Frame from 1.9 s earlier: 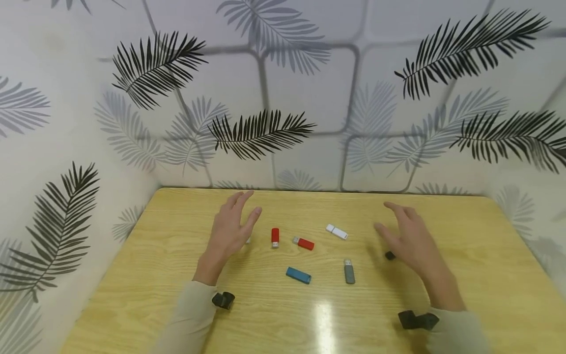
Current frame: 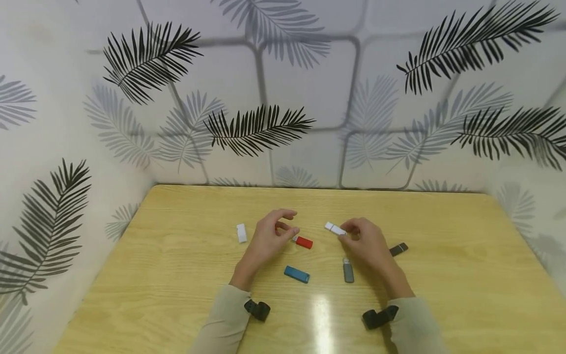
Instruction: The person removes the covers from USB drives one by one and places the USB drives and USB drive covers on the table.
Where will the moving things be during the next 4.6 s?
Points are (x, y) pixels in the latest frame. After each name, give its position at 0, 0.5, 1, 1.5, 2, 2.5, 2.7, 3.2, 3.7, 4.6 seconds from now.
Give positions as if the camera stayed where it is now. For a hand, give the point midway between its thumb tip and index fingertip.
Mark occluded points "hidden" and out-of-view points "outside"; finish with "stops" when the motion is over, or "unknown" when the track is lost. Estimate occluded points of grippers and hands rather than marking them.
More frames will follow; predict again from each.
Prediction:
white USB drive: (338, 230) (334, 234) (328, 232) (329, 227) (330, 225) (332, 227) (331, 228) (330, 231) (330, 232) (368, 221)
white USB cap: (328, 225) (323, 231) (316, 229) (316, 226) (317, 223) (317, 226) (316, 227) (316, 229) (314, 231) hidden
left hand: (298, 218) (306, 223) (315, 225) (318, 224) (319, 222) (319, 225) (318, 225) (317, 227) (315, 229) unknown
right hand: (338, 228) (334, 232) (328, 230) (327, 226) (328, 224) (330, 227) (330, 227) (330, 229) (328, 231) (358, 220)

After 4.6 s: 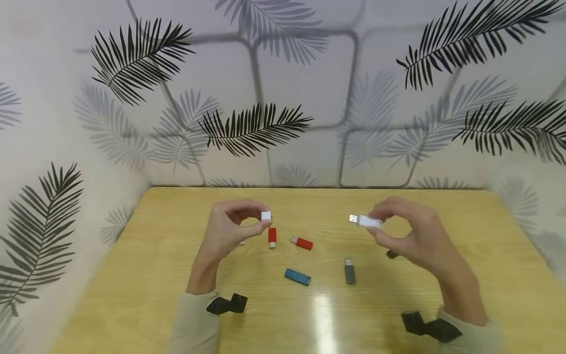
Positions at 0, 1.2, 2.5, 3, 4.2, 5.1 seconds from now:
white USB drive: (369, 222) (364, 214) (348, 209) (339, 200) (325, 200) (325, 201)
white USB cap: hidden (278, 214) (286, 207) (291, 199) (300, 200) (302, 200)
right hand: (359, 221) (360, 215) (345, 209) (337, 199) (324, 198) (327, 199)

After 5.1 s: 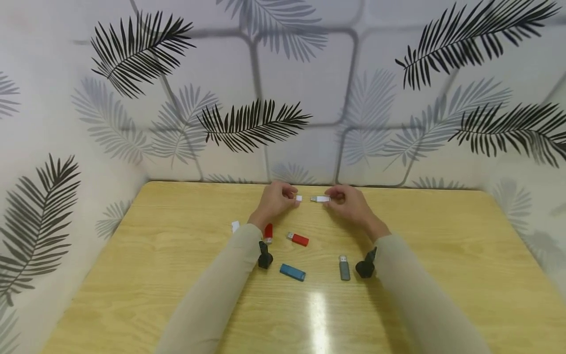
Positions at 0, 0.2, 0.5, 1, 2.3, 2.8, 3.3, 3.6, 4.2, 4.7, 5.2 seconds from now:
red USB drive: (300, 240) (300, 240) (300, 240) (300, 240) (301, 240) (305, 236) (309, 232) (312, 235) (317, 231) stops
clear USB cap: (290, 236) (290, 236) (290, 236) (290, 236) (291, 237) (294, 235) (298, 232) (301, 233) (305, 230) stops
left hand: (298, 196) (297, 196) (295, 199) (294, 207) (294, 233) (298, 232) (303, 229) (305, 231) (308, 227) stops
right hand: (324, 197) (325, 198) (326, 198) (329, 201) (324, 217) (317, 223) (314, 229) (313, 233) (317, 229) stops

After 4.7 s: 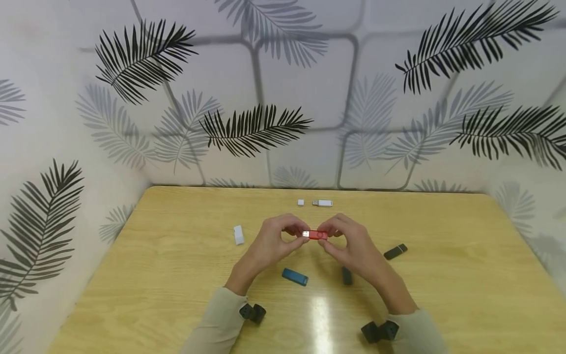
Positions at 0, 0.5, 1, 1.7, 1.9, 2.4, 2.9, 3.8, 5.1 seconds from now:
red USB drive: (318, 235) (320, 233) (322, 232) (324, 232) (324, 232) (324, 233) (325, 233) (347, 223) (336, 229)
clear USB cap: (306, 234) (307, 232) (309, 231) (310, 231) (310, 231) (310, 232) (311, 232) (290, 220) (294, 226)
right hand: (317, 233) (319, 232) (321, 232) (323, 231) (322, 232) (322, 231) (323, 231) (344, 222) (334, 226)

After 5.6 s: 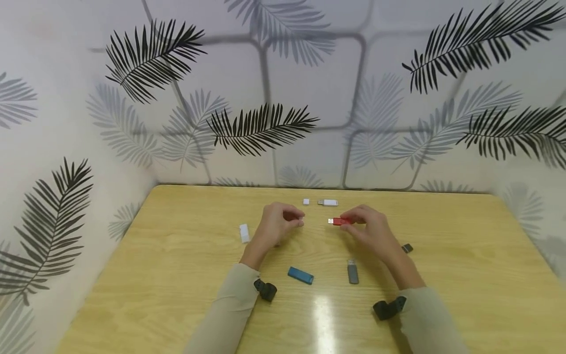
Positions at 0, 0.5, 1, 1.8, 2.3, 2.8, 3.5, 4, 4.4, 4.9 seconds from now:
red USB drive: (341, 222) (335, 216) (331, 215) stops
left hand: (304, 215) (306, 210) (308, 210) (308, 208) (308, 208) (305, 207) (300, 209) (292, 214) (284, 218) (271, 221)
right hand: (339, 219) (333, 215) (330, 212) (328, 211) (329, 210) (333, 209) (338, 211) (340, 214) (341, 215) (335, 219)

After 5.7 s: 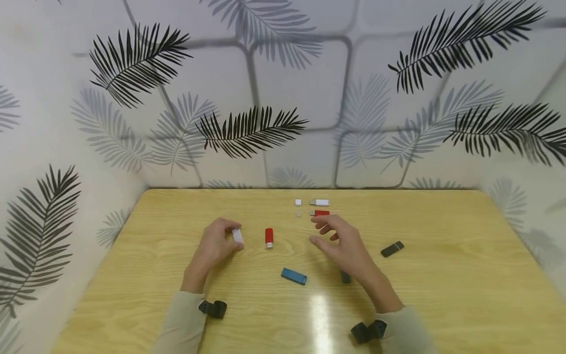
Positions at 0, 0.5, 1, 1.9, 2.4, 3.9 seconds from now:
white USB drive: (237, 236) (258, 232) (282, 236) (298, 242) (300, 236) (301, 234)
left hand: (246, 230) (264, 228) (287, 232) (300, 238) (301, 234) (296, 230)

